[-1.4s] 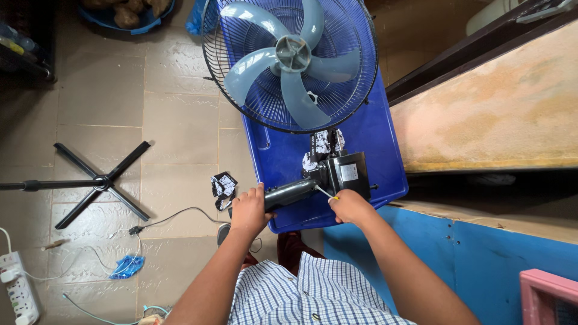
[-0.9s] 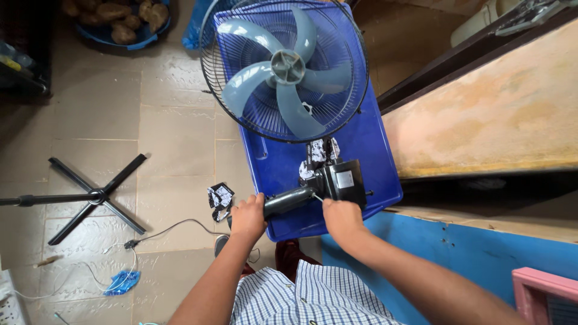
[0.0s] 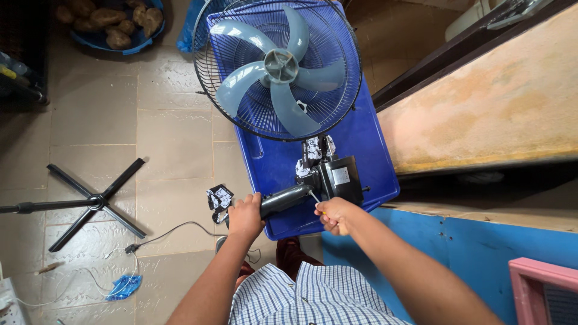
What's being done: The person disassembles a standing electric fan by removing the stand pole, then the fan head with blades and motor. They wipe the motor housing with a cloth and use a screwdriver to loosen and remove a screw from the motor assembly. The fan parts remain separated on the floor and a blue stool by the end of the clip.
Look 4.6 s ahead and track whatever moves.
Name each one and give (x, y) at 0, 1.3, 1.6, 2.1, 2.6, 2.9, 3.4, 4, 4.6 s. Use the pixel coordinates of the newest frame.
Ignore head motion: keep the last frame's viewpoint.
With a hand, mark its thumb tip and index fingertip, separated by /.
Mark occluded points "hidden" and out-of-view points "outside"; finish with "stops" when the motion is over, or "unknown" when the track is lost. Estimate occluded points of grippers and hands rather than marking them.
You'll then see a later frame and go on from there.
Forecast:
left hand: (261, 224)/(257, 197) (262, 227)/(257, 201) (262, 227)/(257, 200) (262, 227)/(257, 202) (262, 226)/(257, 199) (279, 224)/(257, 186) (296, 215)/(284, 186) (294, 214)/(286, 189) (291, 214)/(286, 191)
right hand: (317, 207)/(319, 215) (320, 208)/(323, 215) (316, 203)/(317, 208) (324, 211)/(327, 213) (312, 201)/(315, 204) (332, 203)/(337, 211) (320, 210)/(321, 223) (315, 204)/(317, 215) (325, 209)/(328, 208)

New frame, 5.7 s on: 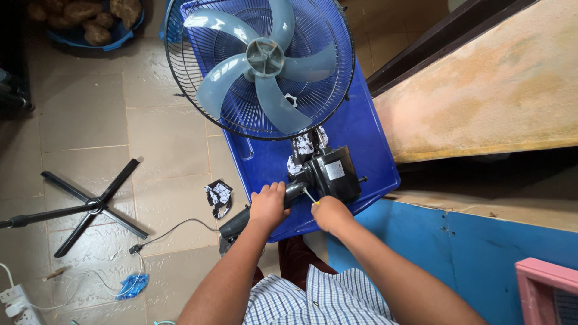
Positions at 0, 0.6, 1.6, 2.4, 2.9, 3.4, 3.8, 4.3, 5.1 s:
black fan motor assembly with neck: (318, 178) (319, 178) (321, 176) (326, 176) (326, 177) (321, 179) (323, 179) (323, 180) (341, 197)
yellow-handled screwdriver: (316, 203) (314, 200) (328, 195) (365, 174) (365, 172) (361, 176) (385, 170) (371, 177) (379, 178)
left hand: (287, 212)/(281, 190) (288, 212)/(282, 190) (289, 210)/(282, 186) (295, 213)/(288, 190) (296, 213)/(289, 190) (301, 214)/(288, 192) (304, 217)/(284, 187) (293, 226)/(283, 196) (306, 243)/(297, 212)
right hand: (313, 205)/(313, 212) (317, 212)/(320, 197) (329, 200)/(332, 195) (343, 198)/(360, 157) (344, 198)/(362, 157) (338, 197)/(361, 157) (379, 172)/(384, 166) (370, 190)/(378, 173) (352, 200)/(322, 190)

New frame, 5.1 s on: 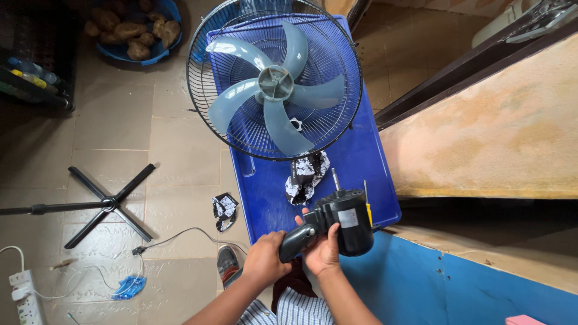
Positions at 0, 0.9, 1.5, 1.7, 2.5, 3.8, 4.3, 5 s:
black fan motor assembly with neck: (329, 223) (346, 211) (346, 204) (341, 202) (337, 178) (265, 196) (266, 194) (260, 191)
left hand: (287, 265)/(283, 233) (294, 261)/(298, 223) (302, 265)/(298, 227) (301, 264)/(295, 225) (315, 248)/(302, 220) (211, 187)/(248, 166) (273, 203)/(282, 197) (268, 202)/(276, 185)
right hand: (340, 227)/(313, 213) (324, 212)/(320, 207) (362, 207)/(316, 192) (351, 204)/(309, 191) (313, 219)/(317, 198) (298, 256)/(298, 212) (301, 254)/(305, 208) (282, 250)/(298, 212)

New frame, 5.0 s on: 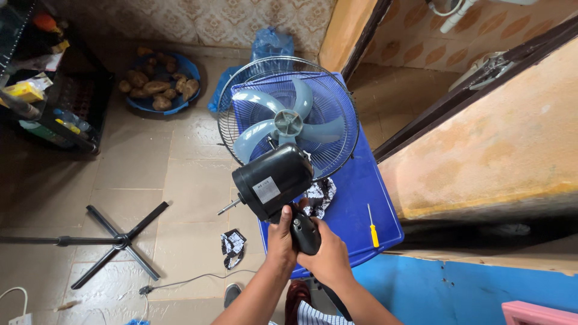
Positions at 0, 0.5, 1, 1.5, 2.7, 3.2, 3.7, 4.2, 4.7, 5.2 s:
black fan motor assembly with neck: (279, 202) (285, 200) (280, 211) (279, 209) (284, 210) (283, 209) (280, 217) (280, 232) (284, 231) (286, 227)
left hand: (287, 210)/(292, 200) (274, 217)/(292, 206) (270, 214)/(275, 210) (273, 218)/(279, 203) (273, 232)/(281, 209) (282, 221)/(285, 205) (281, 229)/(279, 216) (283, 243)/(275, 233) (288, 237)/(280, 230) (289, 250)/(284, 246)
right hand: (299, 253)/(312, 220) (306, 253)/(310, 219) (309, 261)/(312, 225) (307, 256)/(313, 221) (313, 256)/(314, 216) (315, 258)/(317, 219) (316, 258)/(311, 224) (313, 257)/(304, 233) (313, 257)/(306, 230) (358, 232)/(370, 223)

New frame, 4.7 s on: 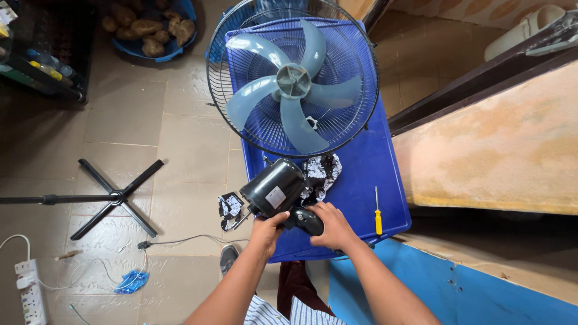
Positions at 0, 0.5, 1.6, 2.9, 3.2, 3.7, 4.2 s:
yellow-handled screwdriver: (377, 212) (379, 205) (311, 216) (297, 213) (295, 212) (308, 211) (300, 210)
left hand: (287, 213)/(280, 203) (287, 224)/(283, 218) (291, 222)/(289, 215) stops
right hand: (314, 238)/(307, 207) (364, 210)/(379, 202) (313, 217)/(321, 216) (311, 216)/(311, 215) (307, 215)/(310, 214) (312, 212)/(318, 215) (315, 211)/(314, 208)

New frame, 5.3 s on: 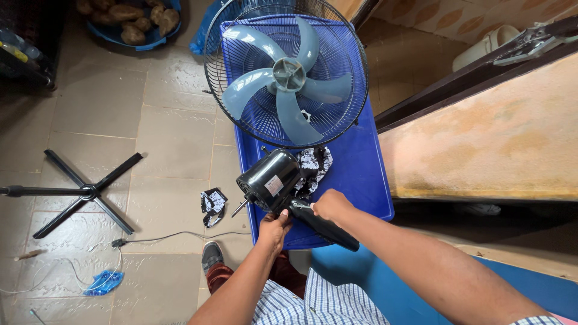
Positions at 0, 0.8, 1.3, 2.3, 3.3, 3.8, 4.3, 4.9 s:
black fan motor assembly with neck: (280, 195) (281, 194) (283, 194) (281, 197) (264, 194) (260, 178) (252, 173) (257, 173)
yellow-handled screwdriver: (312, 207) (311, 206) (311, 205) (350, 200) stops
left hand: (286, 211)/(285, 206) (288, 211)/(287, 206) (288, 210)/(288, 206) (285, 215)/(283, 214) (272, 209)/(260, 187) (182, 204)/(187, 209) (230, 194)/(213, 172) (243, 185)/(244, 156)
right hand: (312, 206)/(319, 214) (311, 208)/(313, 209) (310, 205)/(315, 215) (313, 228)/(316, 201) (305, 238)/(309, 203) (302, 229)/(312, 190) (289, 229)/(300, 192) (288, 234)/(301, 190)

